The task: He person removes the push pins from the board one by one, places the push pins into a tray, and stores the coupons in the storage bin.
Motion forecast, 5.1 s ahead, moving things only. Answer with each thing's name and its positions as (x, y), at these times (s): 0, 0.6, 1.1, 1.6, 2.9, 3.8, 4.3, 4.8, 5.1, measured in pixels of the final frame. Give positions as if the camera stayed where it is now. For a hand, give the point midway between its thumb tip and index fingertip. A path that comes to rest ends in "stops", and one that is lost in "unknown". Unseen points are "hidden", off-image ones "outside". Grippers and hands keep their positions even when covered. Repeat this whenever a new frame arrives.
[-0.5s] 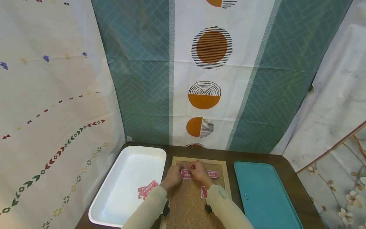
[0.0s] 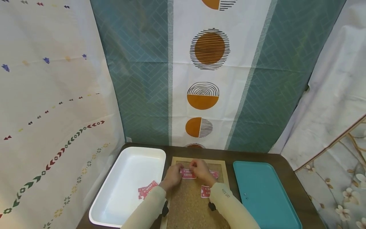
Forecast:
pink coupon: (188, 174) (187, 172) (184, 170) (181, 172) (165, 169) (152, 175) (149, 185) (149, 189) (148, 189)
small push pin: (190, 167) (196, 171) (204, 173) (210, 176) (225, 177) (236, 180) (242, 185) (244, 188) (245, 188)
left hand: (182, 172) (180, 168) (177, 167) (174, 168) (159, 165) (145, 174) (141, 183) stops
right hand: (189, 168) (195, 171) (202, 173) (210, 178) (224, 179) (236, 181) (241, 185) (243, 189) (243, 188)

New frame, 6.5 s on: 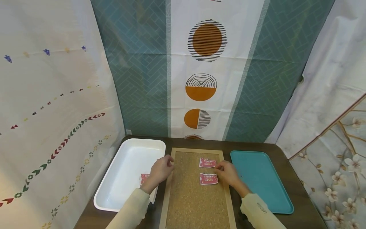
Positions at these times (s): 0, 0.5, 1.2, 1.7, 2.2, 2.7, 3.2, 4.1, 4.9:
left hand: (172, 165) (184, 172) (196, 175) (197, 174) (198, 174) (198, 174) (201, 175) (203, 178) (203, 178)
right hand: (213, 170) (208, 173) stops

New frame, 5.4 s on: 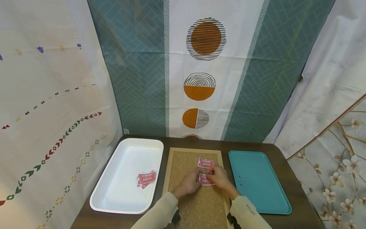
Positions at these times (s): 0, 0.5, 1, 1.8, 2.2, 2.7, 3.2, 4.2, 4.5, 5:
pink coupon: (206, 180) (206, 180) (206, 180) (207, 180) (202, 177) (196, 173) (188, 170) (171, 167) (163, 165) (152, 167)
small push pin: (206, 175) (207, 175) (206, 175) (207, 174) (211, 174) (214, 174) (218, 174) (226, 176) (231, 176) (234, 178)
left hand: (201, 179) (201, 179) (200, 178) (200, 178) (195, 174) (189, 169) (181, 167) (163, 164) (155, 163) (143, 166)
right hand: (205, 176) (206, 176) (205, 176) (206, 175) (210, 174) (213, 174) (216, 175) (225, 177) (229, 178) (234, 179)

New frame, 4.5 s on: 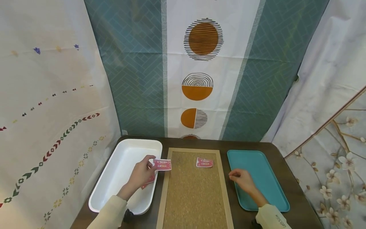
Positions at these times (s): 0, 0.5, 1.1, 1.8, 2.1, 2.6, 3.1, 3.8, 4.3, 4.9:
pink coupon: (162, 165) (151, 167) (147, 175) stops
small push pin: (229, 176) (233, 177) (238, 178) (240, 181) (240, 180) hidden hidden hidden hidden hidden
left hand: (154, 164) (142, 167) (138, 174) (138, 177) (138, 174) (156, 161) (167, 155) (177, 156) (184, 160) (191, 160)
right hand: (228, 177) (232, 178) (237, 179) (240, 182) (239, 180) (229, 171) (220, 164) (216, 163) (212, 161) (207, 159)

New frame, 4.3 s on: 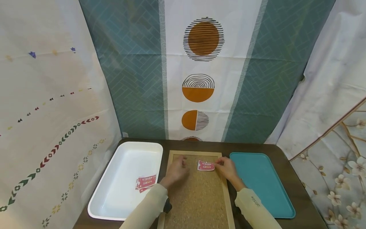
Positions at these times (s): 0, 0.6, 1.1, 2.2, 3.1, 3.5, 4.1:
left hand: (185, 163) (192, 163) (195, 163) (200, 163) stops
right hand: (214, 165) (209, 162) (207, 162) stops

